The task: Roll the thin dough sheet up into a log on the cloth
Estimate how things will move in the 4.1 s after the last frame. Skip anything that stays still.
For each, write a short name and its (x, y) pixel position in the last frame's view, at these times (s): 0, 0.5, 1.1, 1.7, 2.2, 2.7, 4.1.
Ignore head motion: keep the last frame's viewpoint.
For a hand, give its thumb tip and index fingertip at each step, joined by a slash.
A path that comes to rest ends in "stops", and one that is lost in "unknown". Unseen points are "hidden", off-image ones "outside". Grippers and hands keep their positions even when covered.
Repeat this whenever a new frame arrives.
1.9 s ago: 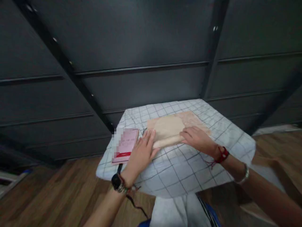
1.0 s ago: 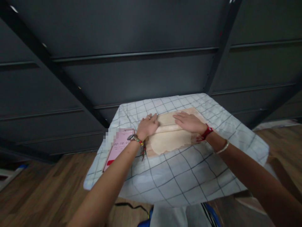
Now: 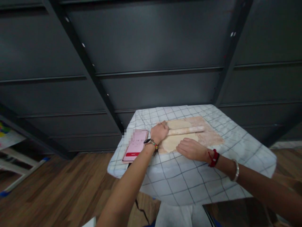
wooden rolling pin: (182, 131) (182, 131) (179, 132) (178, 128) (178, 126) (178, 124) (176, 130)
left hand: (166, 125)/(166, 123) (166, 125)/(165, 123) (166, 125)/(165, 128) (167, 119)/(166, 123) (170, 116)/(167, 120) (169, 118)/(170, 119) (167, 122)/(167, 119)
right hand: (178, 150)/(180, 153) (182, 147)/(182, 149) (180, 120)/(178, 123) (176, 128)/(181, 126) (177, 121)/(178, 121) (176, 120)/(175, 120) (173, 123)/(172, 118)

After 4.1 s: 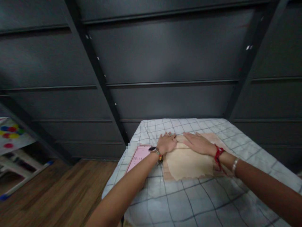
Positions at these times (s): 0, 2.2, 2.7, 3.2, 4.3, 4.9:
wooden rolling pin: (185, 146) (186, 137) stops
right hand: (182, 138)/(181, 131) (186, 143)/(178, 142) (188, 143)/(179, 142) (188, 143)/(181, 143) (192, 144)/(186, 146) (196, 144)/(185, 146)

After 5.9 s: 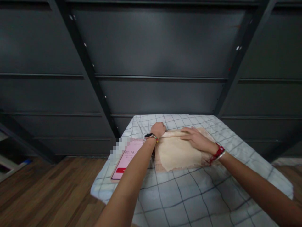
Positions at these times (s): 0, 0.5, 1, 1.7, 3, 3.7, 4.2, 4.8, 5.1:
wooden rolling pin: (178, 134) (178, 134) (178, 134) (177, 134) (177, 135) (177, 135) (178, 137) (179, 139) (179, 142)
right hand: (190, 139)/(179, 139) (187, 140)/(177, 140) (187, 141)/(177, 143) (190, 141)/(179, 142) (189, 138)/(176, 137) (181, 134)/(179, 134) (184, 135)/(182, 135) (183, 136)/(181, 129) (183, 135)/(181, 128)

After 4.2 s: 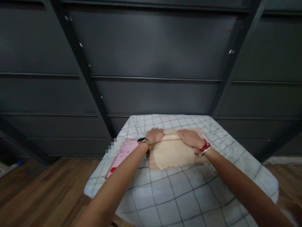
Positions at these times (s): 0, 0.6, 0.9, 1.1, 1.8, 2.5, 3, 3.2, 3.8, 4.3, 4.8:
wooden rolling pin: (173, 137) (174, 139) (174, 142) (174, 137) (175, 138) (176, 145) (176, 137) (176, 137) (177, 146) (176, 143) (176, 146)
right hand: (179, 134)/(177, 135) (178, 135)/(176, 129) (178, 135)/(176, 128) (180, 131)/(179, 125) (181, 133)/(180, 126) (187, 147)/(178, 142) (181, 130)/(180, 126) (181, 130)/(181, 127) (182, 153)/(180, 141) (180, 143)/(178, 138) (181, 142)/(177, 136)

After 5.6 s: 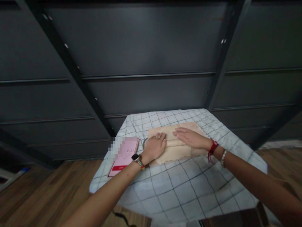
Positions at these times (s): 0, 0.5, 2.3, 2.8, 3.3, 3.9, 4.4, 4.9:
wooden rolling pin: (176, 143) (175, 142) (173, 135) (172, 142) (171, 133) (175, 128) (174, 126) (179, 132)
left hand: (165, 140)/(166, 136) (165, 139)/(165, 138) (164, 129)/(165, 125) (164, 138)/(164, 132) (165, 131)/(163, 127) (168, 120)/(164, 115) (170, 125)/(167, 121) (175, 121)/(177, 119)
right hand: (178, 137)/(172, 136) (175, 136)/(171, 137) (176, 131)/(175, 126) (178, 148)/(175, 138) (174, 128)/(174, 123) (177, 122)/(177, 123) unknown

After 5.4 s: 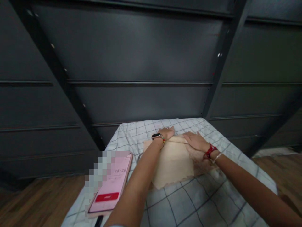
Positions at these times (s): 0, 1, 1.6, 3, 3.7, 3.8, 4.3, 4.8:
wooden rolling pin: (180, 140) (179, 137) (179, 144) (161, 147) (157, 145) (154, 144) (160, 145) (163, 150)
left hand: (173, 131)/(174, 127) (172, 124)/(172, 120) (179, 150)/(172, 137) (154, 146)/(150, 143) (150, 139)/(143, 135) (147, 138)/(141, 133) (154, 145)/(147, 141) (159, 154)/(148, 145)
right hand: (184, 137)/(182, 136) (185, 133)/(182, 135) (188, 145)/(183, 141) (159, 139)/(157, 137) (153, 136)/(152, 132) (151, 134)/(149, 131) (159, 138)/(157, 140) (165, 145)/(163, 139)

